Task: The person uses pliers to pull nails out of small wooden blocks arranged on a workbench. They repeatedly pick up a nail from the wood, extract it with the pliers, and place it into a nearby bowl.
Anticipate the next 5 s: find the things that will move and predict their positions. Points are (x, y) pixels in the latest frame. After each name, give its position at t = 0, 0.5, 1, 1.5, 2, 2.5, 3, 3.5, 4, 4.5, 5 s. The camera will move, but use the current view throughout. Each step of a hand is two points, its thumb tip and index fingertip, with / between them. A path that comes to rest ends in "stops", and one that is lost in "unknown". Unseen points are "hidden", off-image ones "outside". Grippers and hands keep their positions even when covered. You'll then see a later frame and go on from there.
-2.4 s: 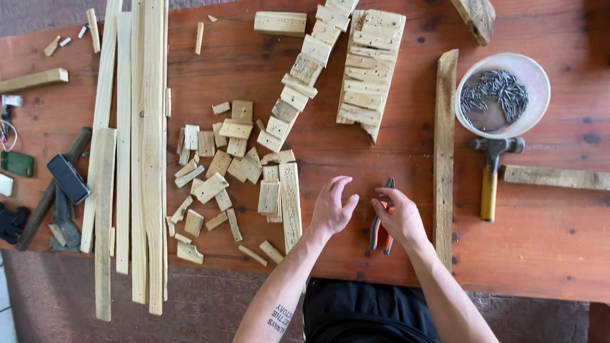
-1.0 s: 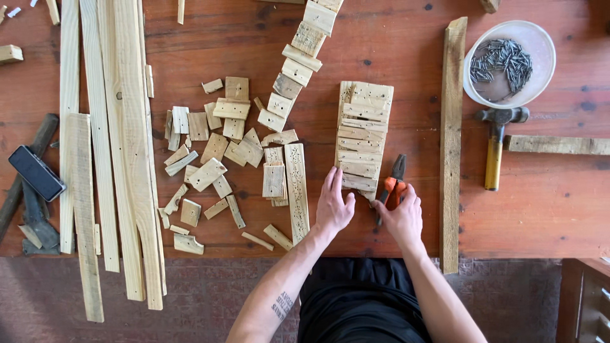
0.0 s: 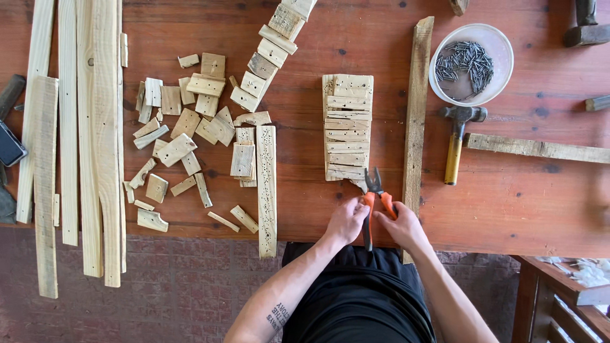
orange-handled pliers: (376, 199) (372, 201) (372, 199) (377, 193) (384, 187) (387, 200) (377, 197) (369, 193) (377, 195) stops
left hand: (370, 208)/(368, 201) (369, 202)/(364, 214) (374, 196)/(367, 211) (352, 185)/(351, 159) (350, 182)/(352, 159) (348, 183)/(351, 158) (349, 184)/(351, 157) (357, 193)/(352, 176) (358, 186)/(364, 167) (358, 181)/(357, 151) (358, 180)/(356, 152)
right hand: (377, 216)/(385, 209) (369, 223)/(382, 196) (366, 235)/(377, 210) (377, 218)/(377, 200) (400, 207)/(396, 200) (404, 219)/(406, 206) (389, 212)/(395, 199) (382, 205)/(389, 197) (364, 217)/(394, 199) (365, 206)/(389, 220) (364, 215)/(397, 208)

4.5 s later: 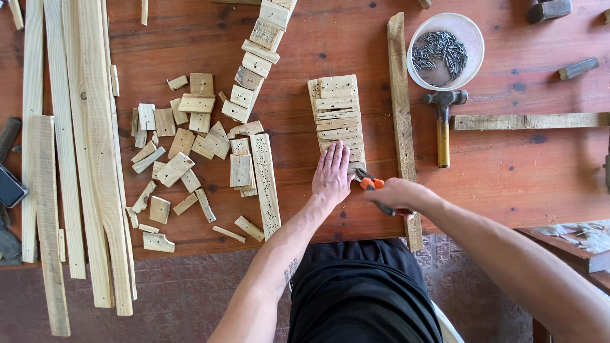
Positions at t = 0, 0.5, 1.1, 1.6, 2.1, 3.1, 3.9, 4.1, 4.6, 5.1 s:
orange-handled pliers: (373, 186) (374, 186) (383, 190) (377, 189) (373, 184) (377, 180) (371, 179) (381, 183) (391, 196) (394, 208)
left hand: (352, 177)/(347, 149) (352, 177)/(347, 150) (352, 177)/(347, 149) (352, 177)/(347, 149) (352, 177)/(347, 149) (353, 178)/(349, 150) (353, 177)/(349, 149) (353, 177)/(348, 149) (353, 170)/(353, 165) (370, 173)/(371, 178)
right hand: (361, 198)/(387, 209) (362, 208)/(393, 197) (398, 195)/(398, 204) (380, 194)/(389, 197) (355, 199)/(389, 190) (376, 194)/(389, 192) (386, 196)/(393, 191) (377, 201)/(394, 200) (386, 216)/(400, 202) (389, 223)/(400, 208)

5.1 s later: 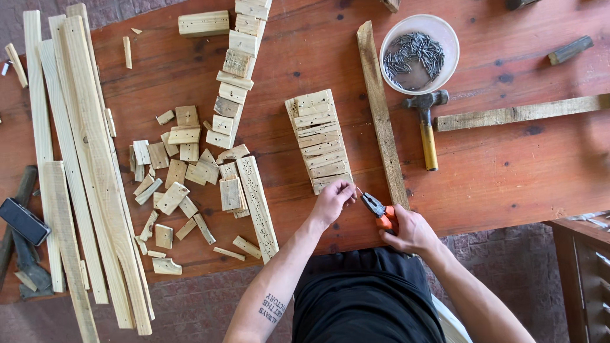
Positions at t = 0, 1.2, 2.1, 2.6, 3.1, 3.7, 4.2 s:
orange-handled pliers: (385, 217) (390, 207) (397, 212) (410, 226) (411, 224) (409, 217) (403, 204)
plastic bowl of nails: (419, 55) (418, 56) (392, 88) (394, 145) (395, 149) stops
left hand: (354, 186)/(356, 191) (406, 94)/(409, 96) (391, 126)/(396, 124) (391, 185)/(395, 186) (393, 171)/(394, 168) (369, 166)/(376, 144) (358, 167)/(349, 145)
right hand: (380, 234)/(391, 216) (399, 215)/(395, 212) (407, 221)/(405, 219) (417, 233)/(416, 231) (419, 233)/(414, 228) (417, 227)/(414, 218) (398, 206)/(415, 201)

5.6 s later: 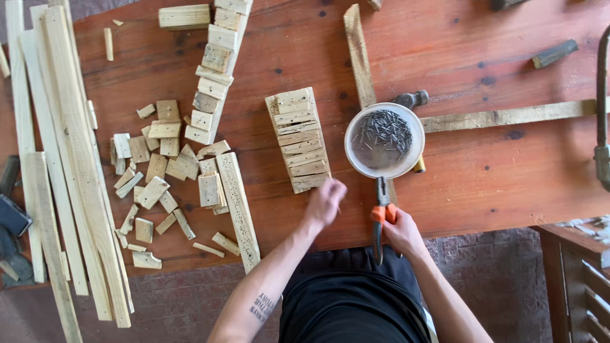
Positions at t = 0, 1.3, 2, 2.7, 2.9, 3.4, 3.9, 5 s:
orange-handled pliers: (383, 212) (318, 204) (319, 204) (314, 205) (314, 206) (342, 218) (366, 229) (344, 188)
left hand: (348, 188)/(347, 192) (318, 205)/(331, 223) (302, 187)/(302, 178) (301, 188)/(301, 179) (301, 187)/(300, 178) (301, 188)/(307, 180) (338, 182)/(337, 189) (314, 184)/(313, 167)
right hand: (373, 220)/(380, 223) (309, 234)/(331, 211) (304, 231)/(335, 214) (305, 228)/(331, 215) (305, 228)/(331, 216) (337, 248)/(351, 228) (377, 241)/(365, 233) (348, 199)/(355, 185)

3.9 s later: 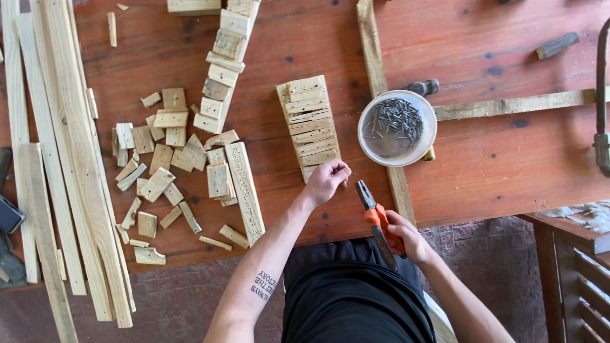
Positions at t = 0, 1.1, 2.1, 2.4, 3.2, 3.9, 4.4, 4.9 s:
orange-handled pliers: (376, 217) (355, 176) (347, 172) (349, 171) (369, 172) (356, 179) (350, 181) (346, 176)
left hand: (350, 169)/(350, 176) (324, 173)/(323, 156) stops
right hand: (388, 228)/(375, 221) (359, 187)/(365, 174) (338, 196)/(361, 188) (340, 194)/(365, 177) (362, 196)/(382, 185) (360, 191)/(368, 178) (353, 192)/(357, 181) (338, 202)/(359, 177)

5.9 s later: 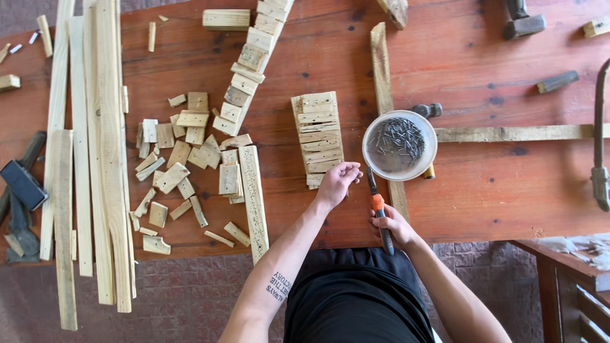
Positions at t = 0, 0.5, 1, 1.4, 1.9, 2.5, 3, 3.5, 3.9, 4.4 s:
orange-handled pliers: (378, 204) (393, 203) (403, 215) (366, 205) (336, 191) (333, 189) (333, 186) (335, 185) (336, 184) (342, 188)
left hand: (358, 170)/(360, 165) (381, 166)/(382, 168) (379, 153)/(384, 147) (308, 176)/(310, 166) (311, 179)/(314, 164) (314, 180)/(316, 165) (315, 179)/(316, 166) (315, 182)/(316, 170) (313, 181)/(315, 175) (319, 176)/(319, 166)
right hand: (372, 222)/(371, 216) (409, 204)/(386, 206) (407, 229)/(396, 221) (373, 218)/(371, 215) (341, 201)/(347, 195) (328, 209)/(346, 194) (326, 207)/(345, 194) (332, 206)/(349, 192) stops

